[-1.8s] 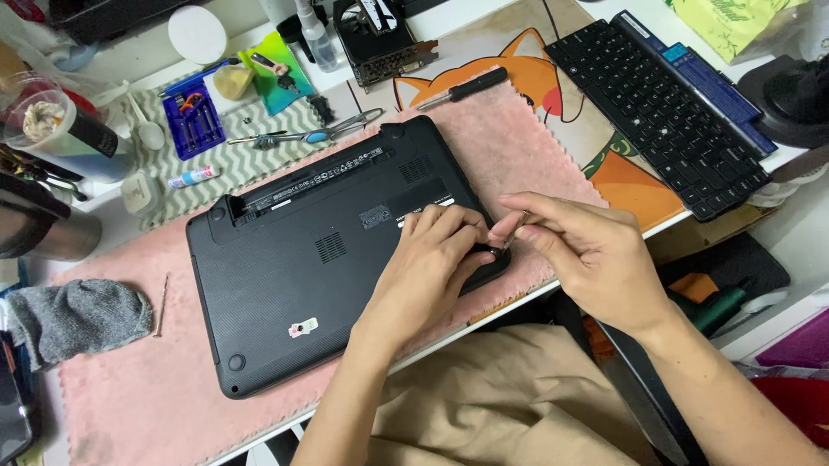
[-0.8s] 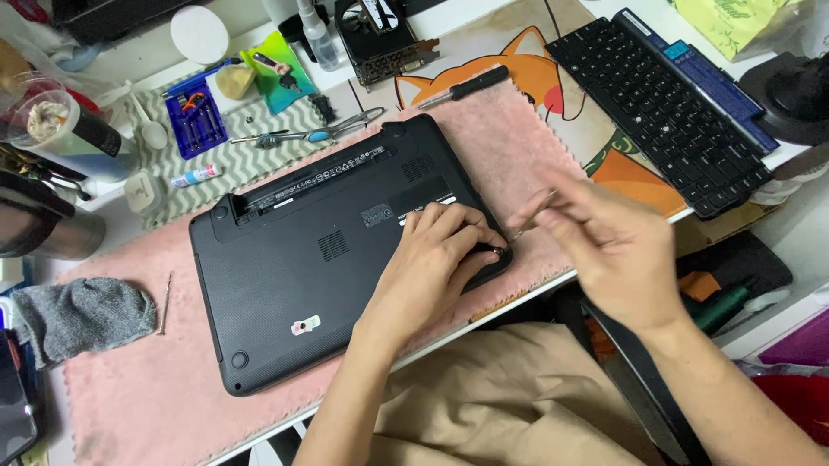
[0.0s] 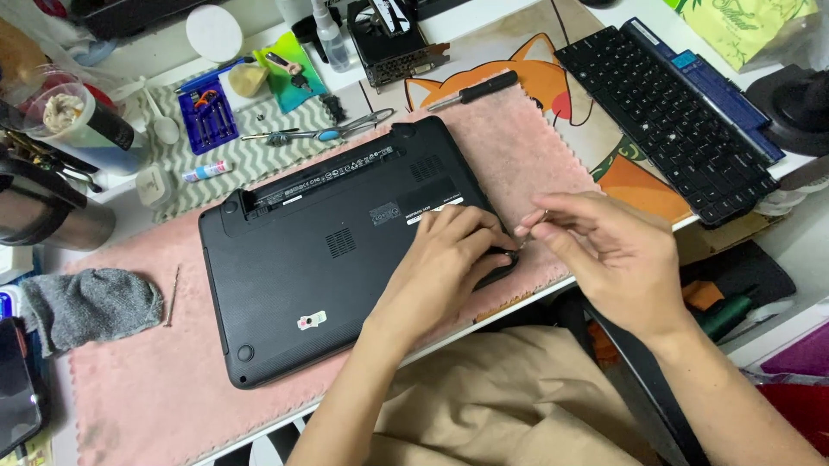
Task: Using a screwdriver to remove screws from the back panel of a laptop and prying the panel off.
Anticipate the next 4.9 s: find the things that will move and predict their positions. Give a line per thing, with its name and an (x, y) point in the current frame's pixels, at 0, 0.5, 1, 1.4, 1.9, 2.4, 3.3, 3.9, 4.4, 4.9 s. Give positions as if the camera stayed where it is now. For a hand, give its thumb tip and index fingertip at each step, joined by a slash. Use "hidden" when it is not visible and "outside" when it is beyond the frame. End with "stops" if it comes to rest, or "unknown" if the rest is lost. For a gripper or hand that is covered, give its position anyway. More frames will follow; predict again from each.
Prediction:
thin silver precision screwdriver: (535, 228) (527, 234) (521, 238) (520, 238) (517, 234) (522, 237) (570, 223) (477, 261) (268, 310) (277, 307)
small shiny magnet ball: (513, 255) (507, 247) (507, 249) (506, 251) (506, 251) (507, 252) (513, 258) (241, 249) (164, 320) (158, 335)
left hand: (508, 263)/(515, 249) (503, 254)/(508, 244) (504, 258)/(507, 248) (505, 257)/(507, 250) (501, 257)/(507, 250) (505, 261)/(509, 256) (508, 266)/(516, 254) (258, 253)/(250, 239) (170, 326)/(164, 288) (158, 341)/(186, 314)
right hand: (534, 238)/(534, 204) (537, 230)/(536, 205) (520, 236)/(517, 214) (522, 242)/(506, 214) (511, 242)/(513, 208) (534, 236)/(518, 194) (575, 222)/(574, 180) (469, 262)/(479, 254) (263, 330)/(263, 319) (272, 325)/(271, 315)

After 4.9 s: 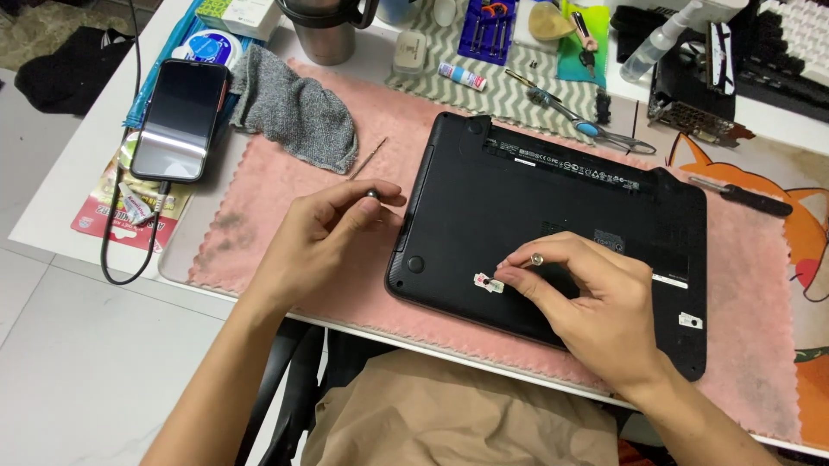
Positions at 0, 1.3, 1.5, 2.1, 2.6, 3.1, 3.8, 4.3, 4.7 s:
small shiny magnet ball: (372, 195) (364, 195) (362, 196) (366, 200) (367, 201) (451, 268) (474, 279) stops
left hand: (375, 202)/(398, 194) (371, 203)/(373, 186) (367, 204)/(370, 185) (367, 207)/(373, 188) (372, 210)/(377, 191) (459, 283)/(463, 259) (481, 298)/(462, 286) (472, 298)/(460, 285) (477, 302)/(468, 286)
right hand: (501, 274)/(512, 267) (472, 284)/(524, 286) (503, 279)/(513, 290) (477, 296)/(539, 273) (517, 263)/(529, 290) (477, 289)/(520, 297) (518, 283)/(510, 291) (498, 287)/(509, 285) (504, 283)/(513, 287)

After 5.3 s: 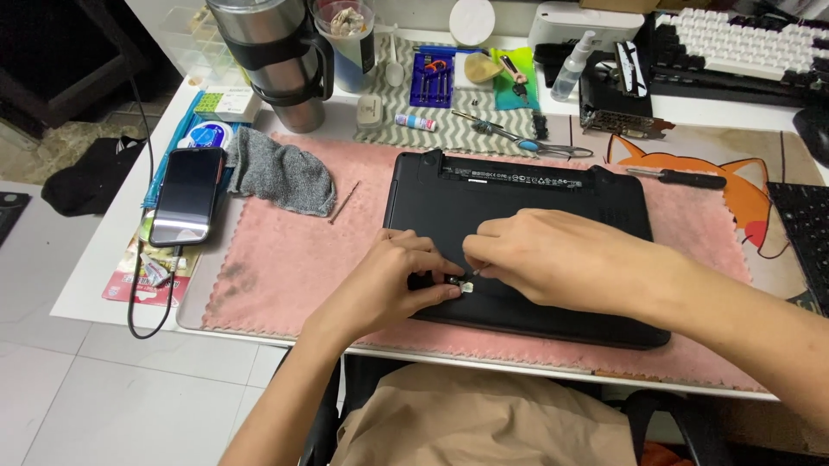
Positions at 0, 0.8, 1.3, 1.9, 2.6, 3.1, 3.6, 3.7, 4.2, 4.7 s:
thin silver precision screwdriver: (474, 273) (501, 230) (486, 240) (384, 272) (359, 286) (369, 281) (368, 285) (366, 285) (357, 280) (356, 291)
small shiny magnet ball: (455, 281) (450, 244) (390, 227) (336, 212) (345, 233) (354, 242) (355, 247) (354, 248) (345, 247) (347, 248)
left hand: (457, 296)/(457, 277) (452, 252)/(472, 230) (383, 213)/(396, 203) (343, 215)/(355, 201) (357, 244)/(355, 233) (362, 256)/(366, 237) (364, 266)/(368, 240) (363, 266)/(367, 240) (356, 264)/(359, 238) (354, 266)/(360, 243)
right hand: (485, 274)/(488, 272) (498, 234)/(497, 237) (470, 250)/(484, 242) (369, 287)/(371, 284) (362, 294)/(356, 275) (373, 288)/(369, 274) (374, 276)/(360, 279) (370, 274)/(348, 276) (358, 287)/(342, 266) (359, 297)/(337, 276)

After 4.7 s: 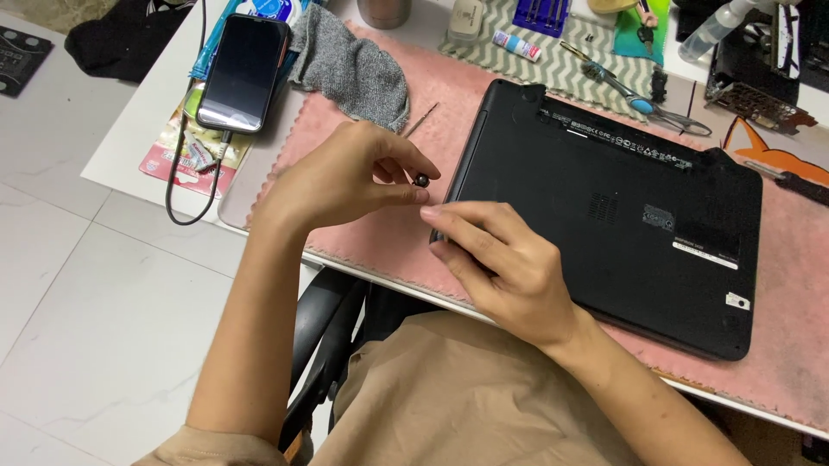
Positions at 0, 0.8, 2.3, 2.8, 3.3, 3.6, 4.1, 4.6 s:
thin silver precision screwdriver: (439, 233) (459, 231) (474, 220) (496, 218) (453, 231) (443, 228) (514, 179) (600, 143)
small shiny magnet ball: (421, 180) (423, 186) (424, 189) (443, 242) (440, 241) (437, 241) (461, 221) (515, 192)
left hand: (426, 202)/(436, 177) (426, 208)/(435, 184) (428, 206)/(430, 183) (423, 252)/(452, 244) (417, 241)/(436, 239) (414, 237)/(429, 238) (455, 239)/(471, 220) (508, 203)/(525, 184)
right hand: (438, 240)/(424, 211) (464, 231)/(458, 219) (478, 219)/(472, 190) (505, 215)/(508, 184) (466, 233)/(456, 215) (457, 235)/(443, 212) (518, 177)/(528, 132) (632, 130)/(633, 83)

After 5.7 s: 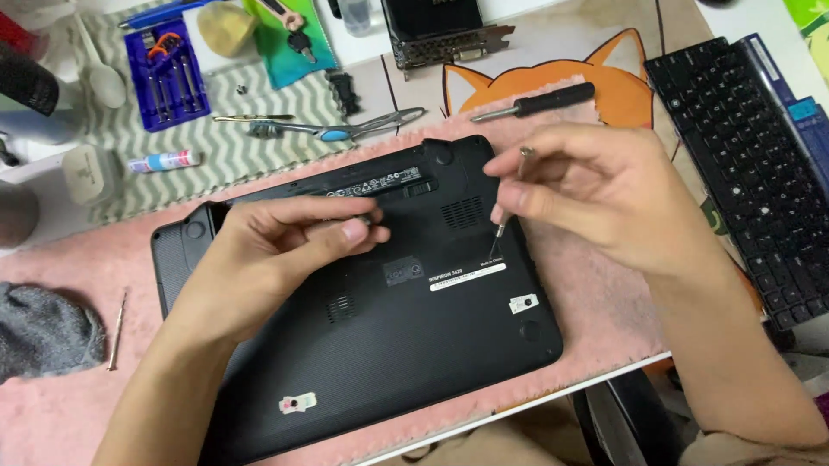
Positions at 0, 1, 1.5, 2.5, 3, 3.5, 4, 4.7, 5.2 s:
thin silver precision screwdriver: (510, 201) (488, 67) (496, 97) (502, 103) (488, 96) (484, 97) (479, 99) (494, 92) (496, 98)
small shiny magnet ball: (367, 221) (367, 180) stops
left hand: (360, 237)/(375, 208) (361, 192)/(368, 173) (368, 203)/(369, 182) (368, 201)/(366, 181) (369, 195)/(366, 179) stops
right hand: (503, 201)/(491, 171) (475, 60)/(485, 39) (474, 107)/(491, 93) (476, 121)/(479, 111) (461, 110)/(488, 121) (457, 94)/(471, 55) (459, 99)/(459, 87) (486, 105)/(477, 80) (476, 103)/(480, 82)

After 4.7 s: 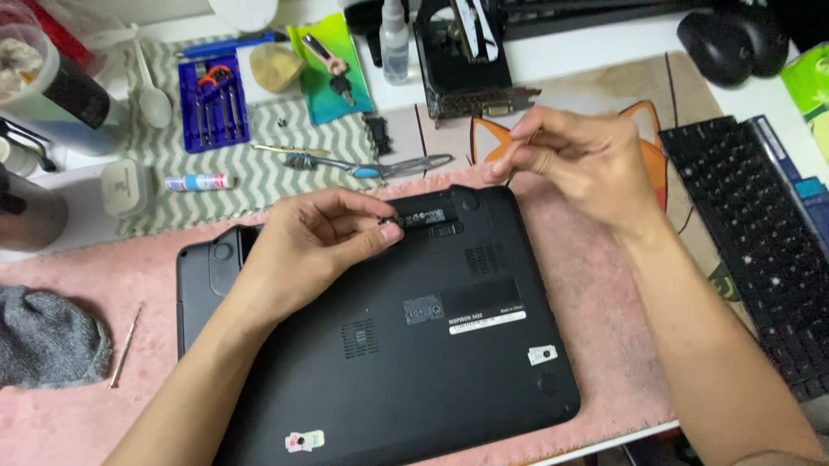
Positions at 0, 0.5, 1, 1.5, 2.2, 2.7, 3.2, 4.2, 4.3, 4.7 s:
thin silver precision screwdriver: (522, 153) (525, 159) (525, 159) (529, 155) (527, 150) (525, 152) (529, 146) (534, 139) (535, 136) (531, 141)
small shiny magnet ball: (389, 221) (389, 222) (391, 222) (391, 223) (401, 222) (492, 190) (503, 186) stops
left hand: (393, 238)/(395, 219) (394, 236)/(394, 221) (392, 236)/(392, 221) (393, 238)/(392, 221) (408, 238)/(404, 218) (498, 202)/(500, 177) (506, 195)/(512, 179) (503, 197)/(514, 175) (504, 202)/(514, 174) (502, 195)/(510, 176)
right hand: (513, 164)/(507, 141) (505, 162)/(510, 143) (529, 162)/(503, 143) (507, 164)/(511, 122) (528, 149)/(515, 102) (528, 147)/(512, 107) (511, 159)/(513, 105) (533, 126)/(537, 75) (537, 122)/(543, 71) (526, 127)/(529, 93)

